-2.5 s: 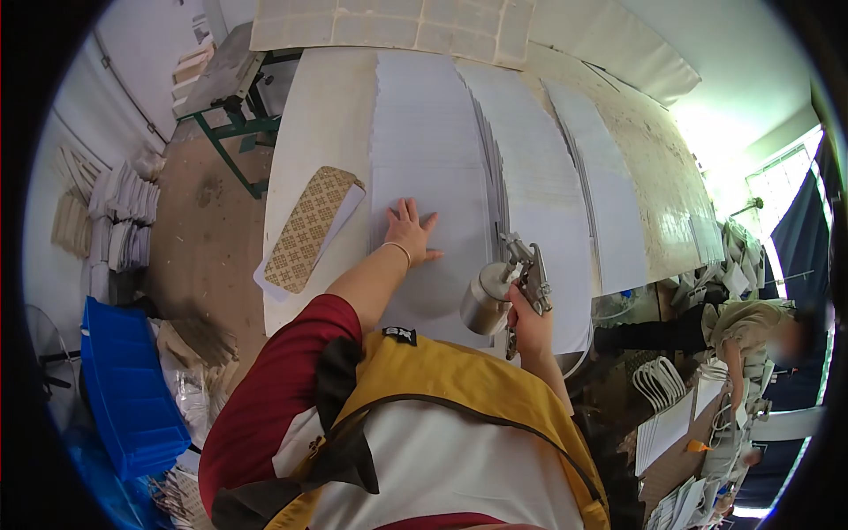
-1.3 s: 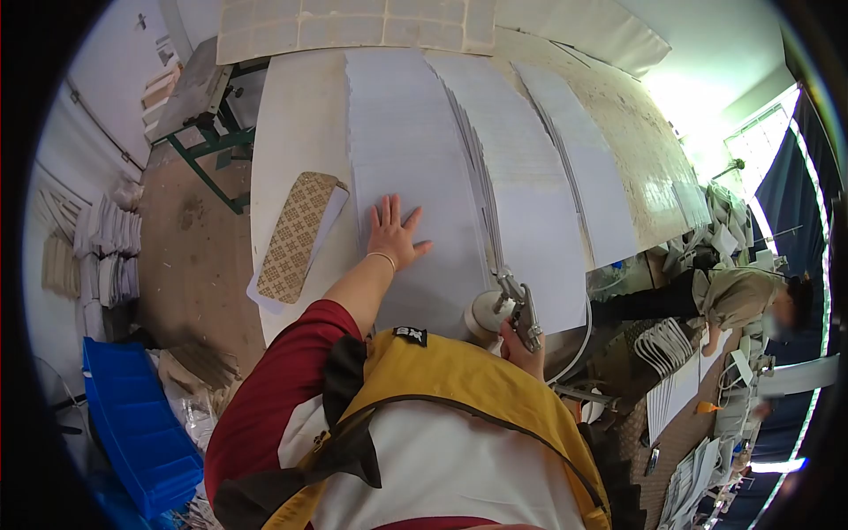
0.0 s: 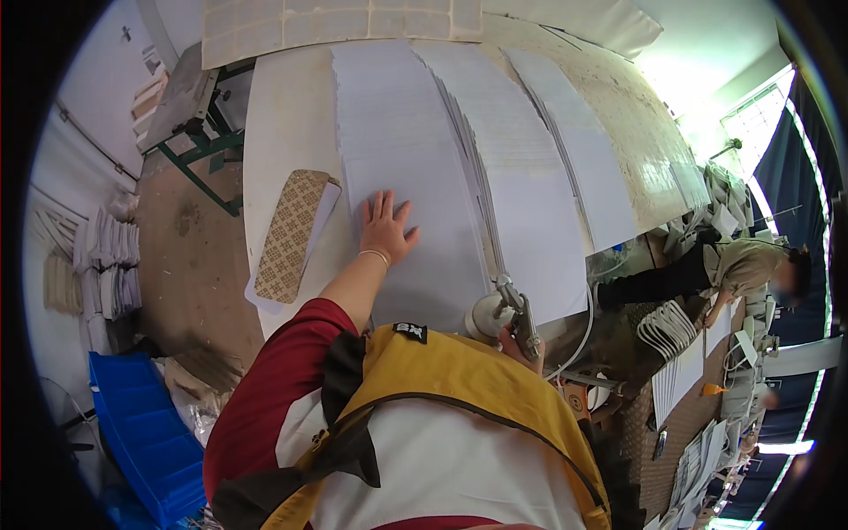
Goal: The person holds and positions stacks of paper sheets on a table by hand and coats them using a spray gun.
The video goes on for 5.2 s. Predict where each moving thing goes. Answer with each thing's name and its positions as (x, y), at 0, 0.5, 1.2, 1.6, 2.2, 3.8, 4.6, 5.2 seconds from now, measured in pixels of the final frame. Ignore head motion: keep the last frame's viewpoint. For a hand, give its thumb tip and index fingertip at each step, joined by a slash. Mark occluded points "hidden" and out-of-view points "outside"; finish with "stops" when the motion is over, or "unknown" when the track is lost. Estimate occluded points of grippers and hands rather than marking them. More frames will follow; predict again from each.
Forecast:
metal spray gun with cup: (505, 315) (492, 313) (481, 298) (467, 293) (475, 285) (479, 265) (476, 245) (477, 238)
right hand: (503, 330)/(507, 327) (492, 330)/(497, 328) (484, 316)/(486, 312) (473, 311)/(475, 308) (478, 300)/(480, 297) (481, 276)/(481, 274) (479, 253)/(477, 251) (486, 239)/(485, 240)

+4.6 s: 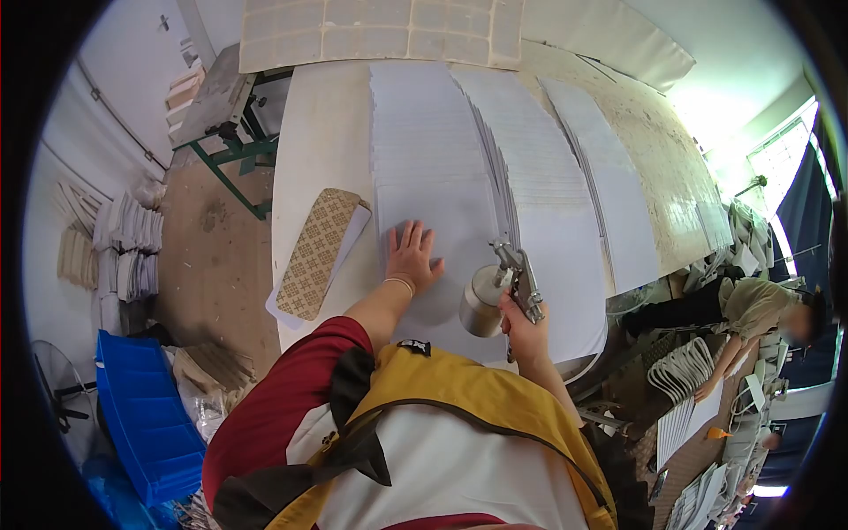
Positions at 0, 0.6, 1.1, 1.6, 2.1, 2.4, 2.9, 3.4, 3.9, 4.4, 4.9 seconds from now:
metal spray gun with cup: (501, 288) (502, 280) (509, 275) (505, 259) (499, 256) (488, 260) (485, 261) (478, 255) (474, 254) (472, 245) (477, 231)
right hand: (503, 295)/(501, 293) (511, 282)/(510, 283) (513, 281)/(513, 279) (511, 262)/(511, 261) (504, 255)/(504, 259) (492, 261)/(491, 262) (489, 264)/(487, 265) (481, 257)/(483, 259) (475, 259)/(476, 261) (475, 248)/(474, 253) (482, 231)/(479, 234)

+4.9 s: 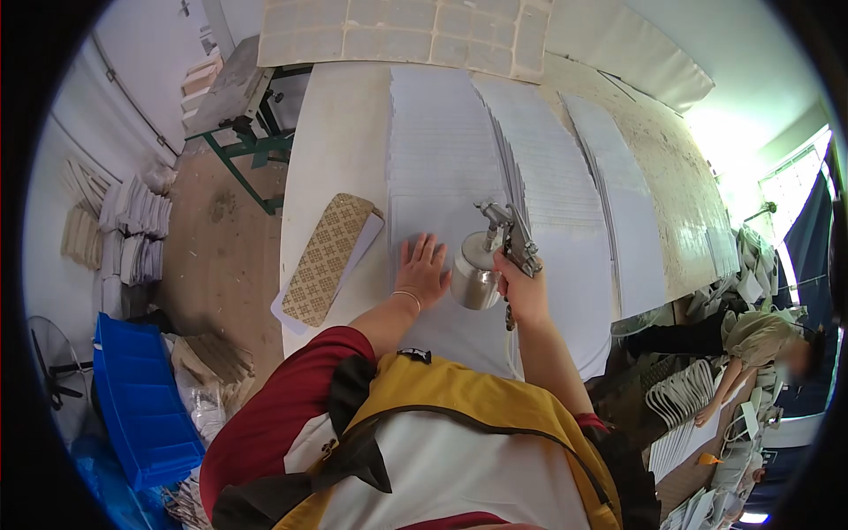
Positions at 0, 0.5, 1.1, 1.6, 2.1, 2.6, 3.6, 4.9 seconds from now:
metal spray gun with cup: (493, 253) (491, 241) (491, 230) (489, 214) (488, 200) (485, 156) (499, 123) (510, 147)
right hand: (498, 254)/(495, 256) (495, 241)/(494, 245) (494, 227)/(492, 235) (491, 209)/(491, 217) (491, 190)/(491, 199) (486, 135)/(487, 143) (497, 96)/(501, 106) (512, 121)/(514, 130)

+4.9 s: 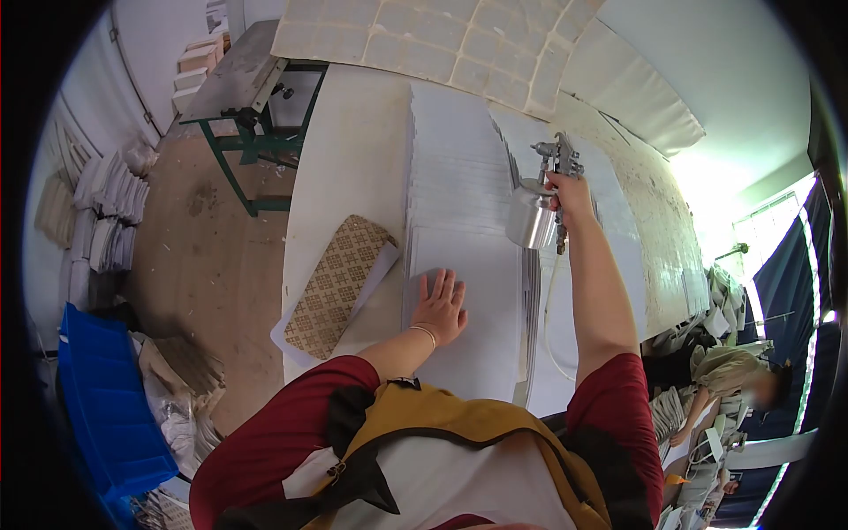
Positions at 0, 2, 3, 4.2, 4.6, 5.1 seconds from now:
metal spray gun with cup: (543, 197) (538, 221) (543, 244) (547, 290) (527, 333) (533, 415)
right hand: (550, 172)/(550, 181) (541, 208)/(539, 212) (548, 230)/(545, 233) (555, 284)/(552, 287) (538, 340)/(539, 327) (537, 429)/(540, 416)

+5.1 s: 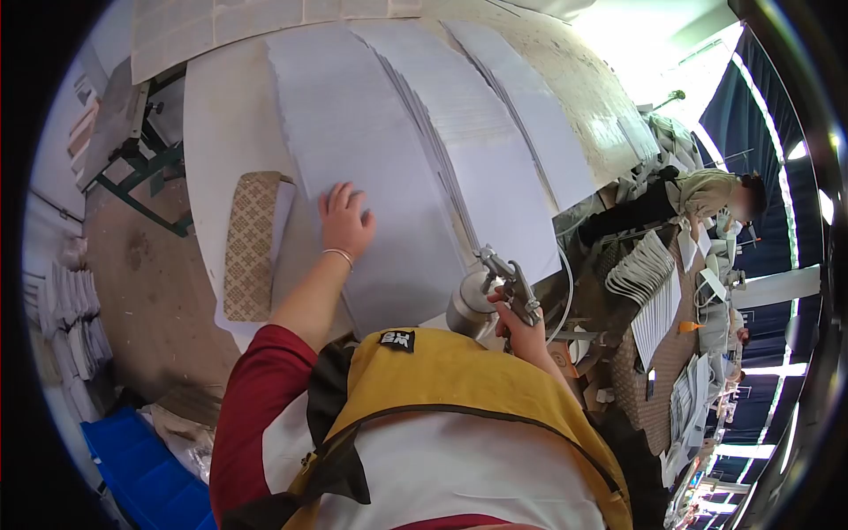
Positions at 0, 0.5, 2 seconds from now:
metal spray gun with cup: (489, 291) (508, 291) (459, 200)
left hand: (369, 215)/(359, 191) (376, 212)/(363, 187) (428, 193)/(415, 168)
right hand: (499, 305)/(497, 290) (517, 302)/(512, 292) (472, 210)/(471, 205)

